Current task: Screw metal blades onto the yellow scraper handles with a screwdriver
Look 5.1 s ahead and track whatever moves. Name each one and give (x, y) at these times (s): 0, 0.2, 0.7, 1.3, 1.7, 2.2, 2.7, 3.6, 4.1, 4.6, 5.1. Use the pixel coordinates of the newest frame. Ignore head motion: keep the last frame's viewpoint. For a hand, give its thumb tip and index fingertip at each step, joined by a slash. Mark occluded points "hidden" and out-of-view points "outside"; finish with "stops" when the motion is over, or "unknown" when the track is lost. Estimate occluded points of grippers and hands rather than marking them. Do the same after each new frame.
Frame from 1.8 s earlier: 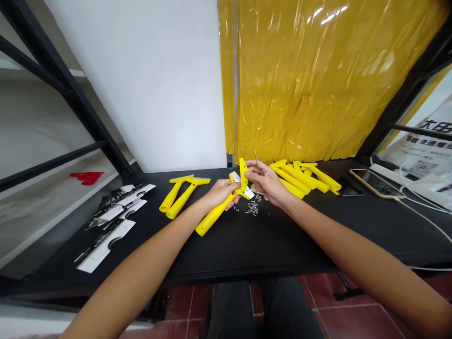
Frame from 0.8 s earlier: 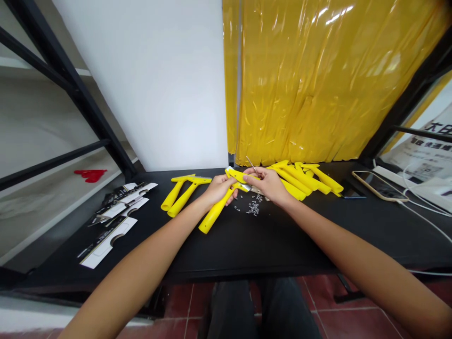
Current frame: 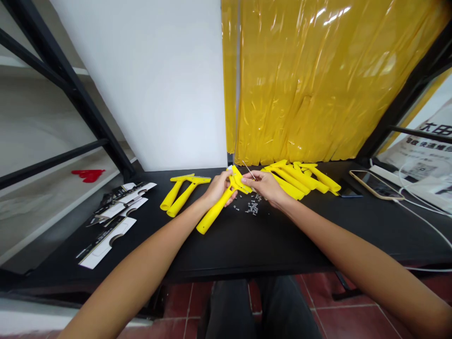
yellow scraper with metal blade: (220, 204) (220, 205) (220, 200) (232, 191) (240, 186) (241, 185) (222, 206) (214, 202) stops
small thin screwdriver: (251, 173) (249, 175) (246, 176) (247, 177) (251, 173) (255, 175) (250, 174) (256, 188) stops
left hand: (233, 171)/(236, 185) (238, 175)/(238, 187) (243, 185)/(239, 189) (239, 187)/(238, 179) (235, 190)/(244, 175) (238, 190)/(243, 168) (248, 186)/(244, 190) (237, 186)/(234, 188) stops
right hand: (240, 180)/(242, 180) (238, 184)/(243, 182) (241, 183)/(246, 186) (240, 189)/(247, 187) (241, 184)/(247, 184) (243, 181)/(248, 183) (241, 184)/(241, 183) (262, 196)/(258, 197) stops

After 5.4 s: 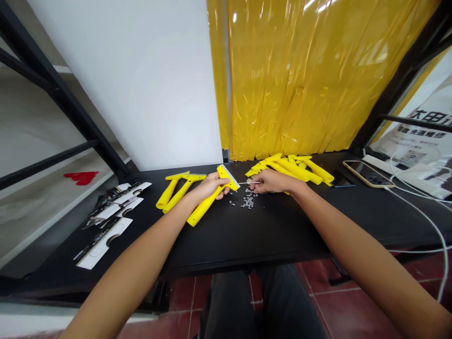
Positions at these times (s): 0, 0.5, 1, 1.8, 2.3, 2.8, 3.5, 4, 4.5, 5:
yellow scraper with metal blade: (210, 199) (211, 198) (212, 199) (214, 203) (214, 204) (213, 202) (219, 198) (238, 177) stops
small thin screwdriver: (253, 183) (252, 183) (247, 173) (238, 184) (237, 186) (241, 172) (245, 171) stops
yellow blade cover plate: (227, 178) (228, 178) (229, 176) (231, 179) (231, 180) (232, 177) (238, 181) (239, 175) stops
left hand: (232, 181)/(228, 182) (231, 180)/(228, 181) (234, 179)/(232, 180) (238, 182)/(237, 183) (238, 183)/(237, 183) (238, 181)/(236, 181) (232, 182)/(234, 177) (236, 186)/(241, 175) (234, 186)/(239, 177) (234, 184)/(237, 176)
right hand: (256, 192)/(254, 193) (254, 193)/(253, 194) (245, 180)/(245, 179) (239, 186)/(236, 186) (239, 186)/(240, 188) (236, 180)/(240, 183) (236, 184)/(245, 184) (239, 176)/(245, 179) (238, 174)/(245, 178) (237, 174)/(241, 178)

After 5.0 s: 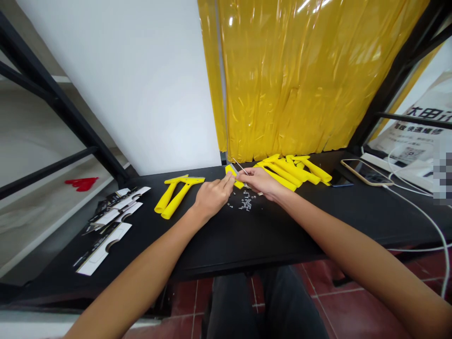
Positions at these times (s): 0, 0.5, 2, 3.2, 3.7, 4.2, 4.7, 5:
yellow scraper with metal blade: (234, 180) (225, 171) (226, 175) (206, 195) (208, 194) (216, 203) stops
small thin screwdriver: (244, 170) (253, 160) (245, 183) (245, 180) (248, 171) (243, 164) (238, 170) (239, 171)
yellow blade cover plate: (234, 177) (226, 170) (227, 173) (224, 171) (226, 172) (235, 180) stops
left hand: (231, 186)/(234, 178) (222, 177)/(226, 169) (225, 181)/(231, 177) (223, 173)/(219, 174) (225, 174)/(222, 174) (236, 182)/(230, 182) stops
right hand: (233, 176)/(238, 180) (247, 164)/(248, 168) (249, 189)/(249, 192) (251, 187)/(248, 189) (249, 178)/(251, 181) (235, 176)/(235, 173) (233, 178)/(233, 180) (232, 179)/(234, 179)

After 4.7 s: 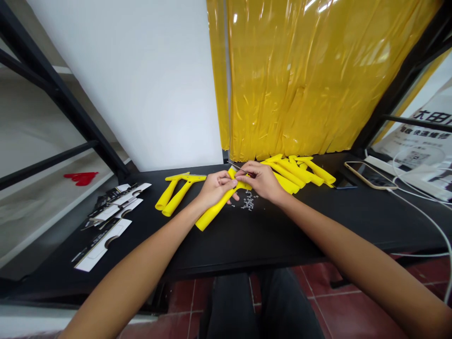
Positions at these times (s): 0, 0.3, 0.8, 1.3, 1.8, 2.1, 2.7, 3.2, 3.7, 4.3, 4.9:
yellow scraper with metal blade: (220, 203) (219, 204) (219, 206) (213, 195) (214, 197) (213, 197) (210, 201) stops
yellow blade cover plate: (239, 180) (238, 179) (238, 178) (224, 170) (225, 171) (224, 171) (221, 168) stops
left hand: (242, 182)/(236, 183) (241, 183)/(236, 184) (240, 182)/(234, 183) (225, 172)/(221, 173) (226, 174)/(222, 174) (226, 173)/(222, 174) (223, 173)/(222, 174) stops
right hand: (237, 178)/(236, 179) (236, 178)/(238, 178) (235, 175)/(239, 172) (243, 173)/(239, 172) (243, 174)/(240, 174) (243, 175)/(238, 175) (244, 173)/(239, 165) (242, 173)/(241, 168) (242, 174)/(240, 167) (243, 171)/(241, 168) (244, 169)/(246, 170)

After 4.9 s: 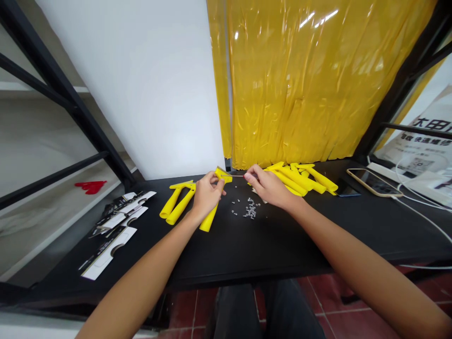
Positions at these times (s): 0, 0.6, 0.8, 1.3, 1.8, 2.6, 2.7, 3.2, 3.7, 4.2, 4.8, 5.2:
yellow scraper with metal blade: (214, 208) (214, 208) (215, 209) (215, 209) (214, 209) (215, 212) (214, 212) (210, 198) (207, 199) (207, 201) (208, 201) (220, 184)
small thin screwdriver: (242, 176) (242, 177) (244, 176) (243, 175) (242, 176) (242, 176) (243, 176) (250, 158) (258, 165) (254, 191) (249, 196) (253, 188)
left hand: (225, 179)/(224, 180) (226, 179)/(224, 180) (227, 180)/(226, 181) (226, 178)/(225, 176) (226, 179)/(225, 178) (225, 180)/(224, 182) (225, 181)/(225, 182) (222, 179)/(222, 177) (225, 182)/(220, 175) (224, 185)/(221, 177) (227, 190)/(217, 164) (227, 188)/(228, 170)
right hand: (246, 177)/(248, 178) (245, 179)/(245, 178) (246, 176)/(246, 173) (245, 179)/(246, 175) (246, 177)/(246, 177) (245, 177)/(251, 186) (245, 175)/(253, 186) (255, 162)/(253, 170) (254, 173)/(251, 180) (257, 202)/(256, 201) (252, 201)/(255, 202) (254, 197)/(257, 199)

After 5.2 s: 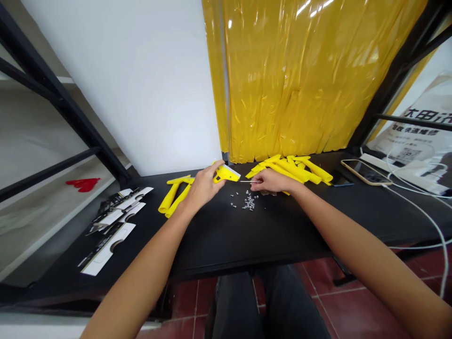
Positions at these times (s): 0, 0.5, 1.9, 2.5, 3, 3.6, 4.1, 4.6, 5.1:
yellow scraper with metal blade: (218, 178) (208, 197) (219, 214) (217, 211) (235, 187) (219, 176) (211, 199) (217, 205) (216, 208)
small thin screwdriver: (251, 182) (254, 185) (242, 181) (249, 169) (249, 168) (258, 183) (255, 171) (244, 174) (244, 177)
yellow blade cover plate: (228, 174) (222, 169) (241, 187) (242, 186) (242, 187) (225, 172) (223, 173) (231, 175) (233, 177)
left hand: (225, 182)/(226, 164) (225, 174)/(224, 179) (241, 189)/(241, 197) (242, 188)/(239, 196) (231, 191)/(241, 173) (225, 178)/(222, 184) (229, 180)/(225, 183) (237, 183)/(236, 188) (237, 186)/(234, 191)
right hand: (252, 190)/(255, 192) (260, 199)/(259, 197) (240, 182)/(241, 187) (237, 182)/(242, 176) (240, 175)/(249, 179) (257, 192)/(255, 191) (252, 181)/(253, 182) (240, 180)/(239, 182) (238, 181)/(241, 181)

